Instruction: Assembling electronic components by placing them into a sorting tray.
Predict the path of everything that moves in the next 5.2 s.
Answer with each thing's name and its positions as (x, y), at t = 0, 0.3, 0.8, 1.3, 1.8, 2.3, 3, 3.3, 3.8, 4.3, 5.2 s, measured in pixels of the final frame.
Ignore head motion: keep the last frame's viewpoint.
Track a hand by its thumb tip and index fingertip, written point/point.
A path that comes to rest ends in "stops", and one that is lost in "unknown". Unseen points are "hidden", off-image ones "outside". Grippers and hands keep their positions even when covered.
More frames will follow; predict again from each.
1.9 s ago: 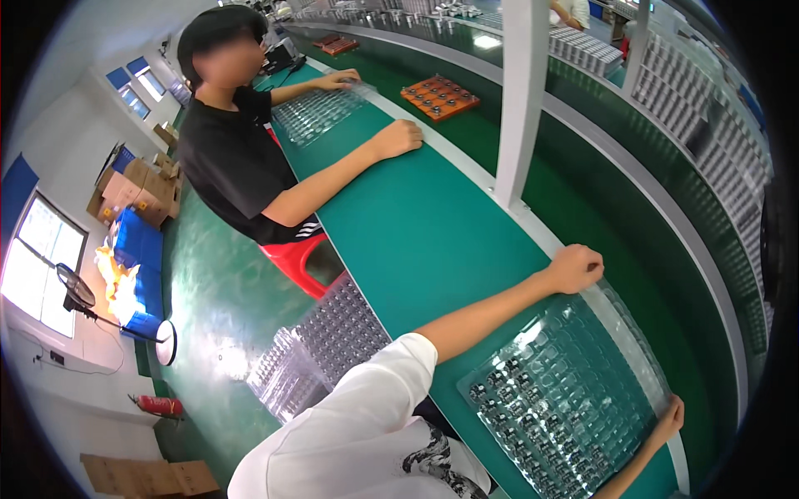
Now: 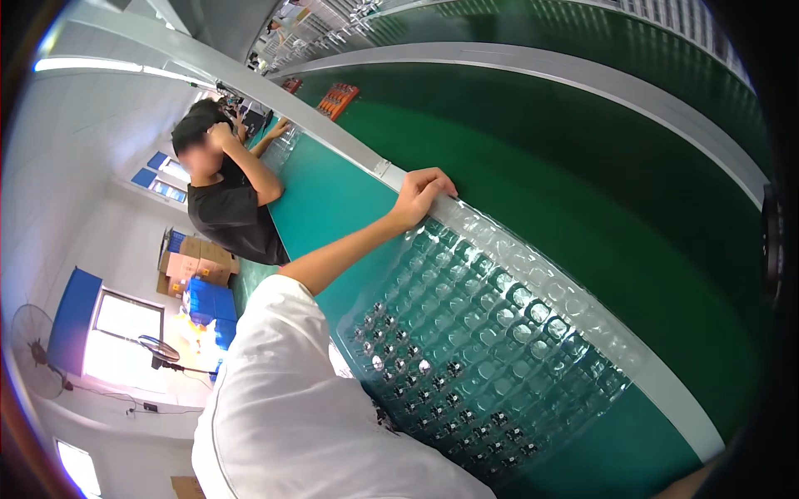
blue tray of round gray housings: hidden hidden hidden hidden hidden hidden hidden (749, 337) (737, 341) (735, 290) (556, 251)
left hand: (441, 182)/(450, 192) (430, 174)/(439, 189) (428, 174)/(438, 188) (428, 174)/(438, 189) (437, 184)/(445, 194) (463, 188)/(466, 191) (453, 169)/(458, 179) (462, 171)/(468, 179) (461, 166)/(468, 173) (467, 170)/(473, 172) (469, 168)/(475, 172)

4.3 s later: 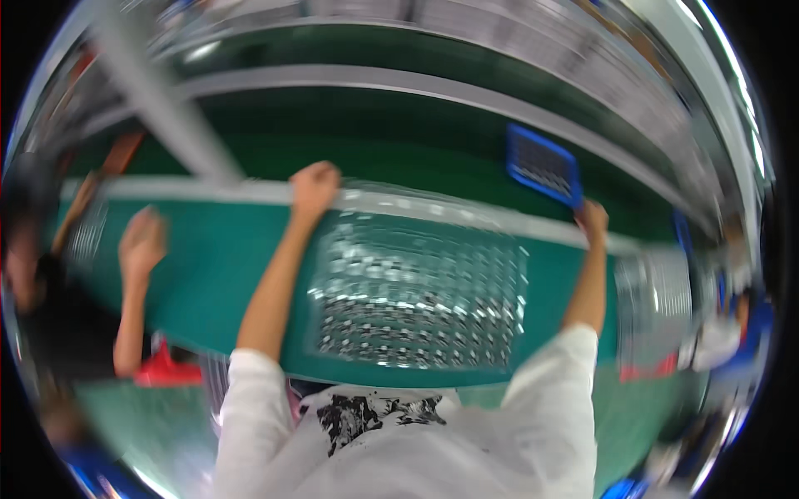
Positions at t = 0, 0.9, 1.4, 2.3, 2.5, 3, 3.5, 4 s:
blue tray of round gray housings: (543, 166) (477, 168) (345, 193) (120, 231) stops
left hand: (327, 172)/(328, 174) (335, 168)/(337, 171) (276, 263)/(311, 268) (326, 165)/(335, 167) (316, 167)/(325, 170) (309, 161)/(317, 165) stops
right hand: (574, 202)/(578, 202) (565, 178)/(564, 180) (418, 204)/(425, 212) (348, 243)/(346, 253) (526, 211)/(521, 222) (571, 255)/(566, 271) stops

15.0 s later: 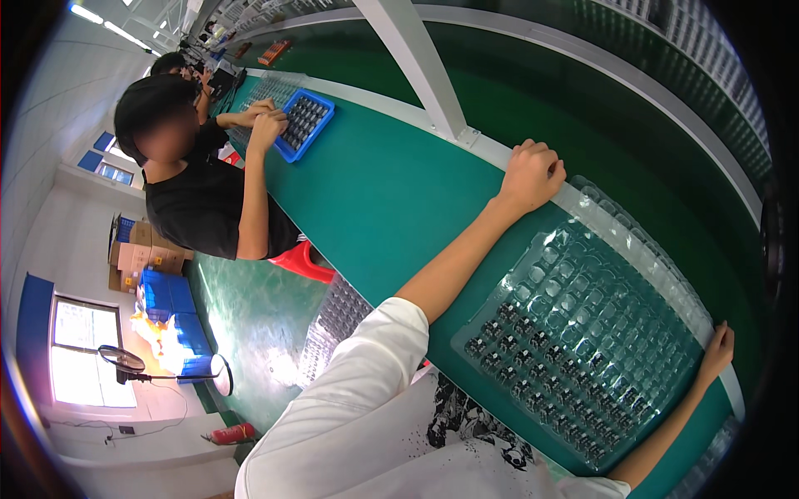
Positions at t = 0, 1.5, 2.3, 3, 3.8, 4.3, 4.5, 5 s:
blue tray of round gray housings: hidden hidden hidden hidden (752, 326) (647, 306) (623, 305) (613, 269)
left hand: (558, 165)/(550, 171) (533, 154)/(535, 148) (489, 141)/(496, 135) (527, 150)/(532, 144) (564, 162)/(572, 154) (630, 232)/(636, 240) (616, 214)/(623, 222) (601, 167)/(603, 166)

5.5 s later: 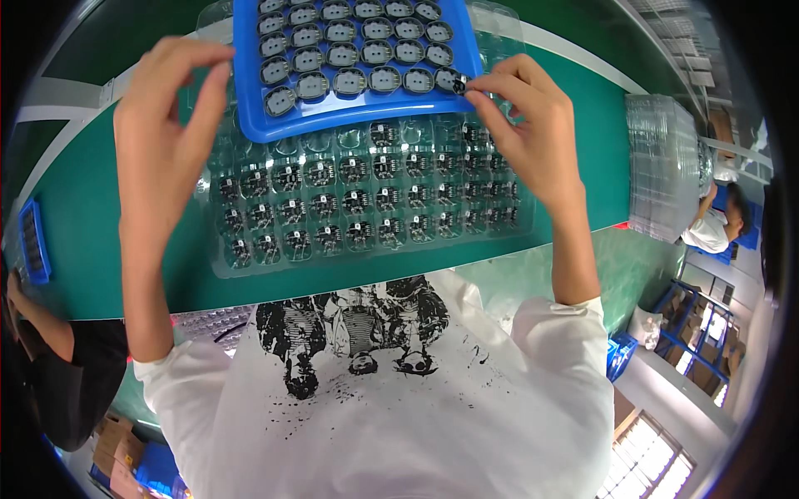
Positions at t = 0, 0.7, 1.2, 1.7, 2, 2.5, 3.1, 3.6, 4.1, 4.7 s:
small black circuit board: (459, 85) (446, 77) (445, 75) (442, 76) (446, 76) (443, 76) (443, 77) (447, 79) hidden hidden
small black circuit board: (228, 188) (228, 188) (228, 188) (227, 189) (223, 185) (277, 101) (280, 99) (273, 97) stops
small black circuit board: (417, 163) (417, 163) (417, 163) (417, 163) (417, 163) (417, 163) (417, 163) (416, 163) (413, 81) (414, 83)
left hand: (209, 68)/(216, 49) (211, 163)/(209, 148) (214, 179)/(215, 165) (217, 210)/(216, 196) (214, 199)/(212, 191) (269, 119)/(265, 115) (273, 111)/(267, 110) (269, 109)/(266, 90) (257, 192)/(251, 177) (248, 200)/(244, 186)
right hand: (481, 95)/(479, 86) (464, 84)/(464, 74) (460, 84)/(459, 74) (458, 81)/(459, 74) (458, 85)/(460, 78) (458, 83)/(458, 77) (458, 86)/(457, 76) (430, 186)/(424, 170) (435, 85)/(437, 74) (436, 88)/(437, 77)

